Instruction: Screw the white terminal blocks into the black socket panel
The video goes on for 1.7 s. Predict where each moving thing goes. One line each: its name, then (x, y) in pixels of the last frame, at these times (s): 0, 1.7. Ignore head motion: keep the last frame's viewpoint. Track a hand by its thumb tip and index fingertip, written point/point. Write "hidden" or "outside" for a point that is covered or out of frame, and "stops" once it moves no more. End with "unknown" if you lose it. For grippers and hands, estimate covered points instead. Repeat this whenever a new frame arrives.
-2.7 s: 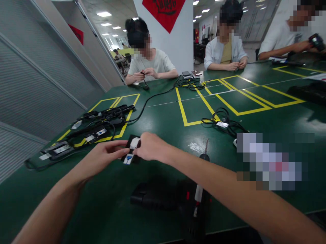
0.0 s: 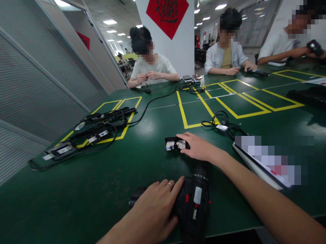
left hand: (171, 214)/(184, 179) (178, 192)/(186, 179)

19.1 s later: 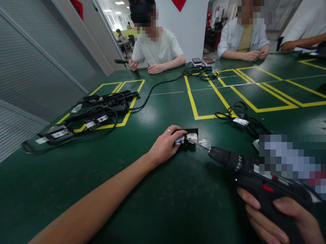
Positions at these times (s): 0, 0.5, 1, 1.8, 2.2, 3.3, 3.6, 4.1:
right hand: (276, 204)/(259, 211) (273, 202)/(258, 209) (274, 202)/(259, 208) (272, 200)/(257, 207) (272, 199)/(258, 206) (272, 199)/(256, 206) (272, 199)/(258, 206) (275, 205)/(246, 192)

